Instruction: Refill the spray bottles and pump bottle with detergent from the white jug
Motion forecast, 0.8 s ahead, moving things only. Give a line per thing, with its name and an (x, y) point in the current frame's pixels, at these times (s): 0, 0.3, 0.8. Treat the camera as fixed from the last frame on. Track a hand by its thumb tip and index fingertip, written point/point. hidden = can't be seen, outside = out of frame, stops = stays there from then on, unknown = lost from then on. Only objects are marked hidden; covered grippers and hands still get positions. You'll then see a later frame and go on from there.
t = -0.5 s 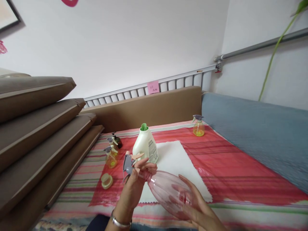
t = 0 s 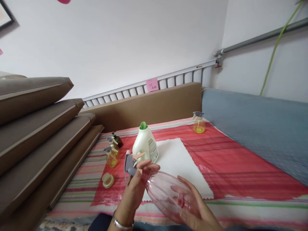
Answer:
pink transparent spray bottle: (166, 192) (164, 199) (161, 202)
left hand: (139, 169)/(151, 163) (143, 171)/(156, 171) (143, 169)/(147, 178)
right hand: (185, 208)/(179, 178) (182, 194)/(170, 194) (180, 196)/(164, 206)

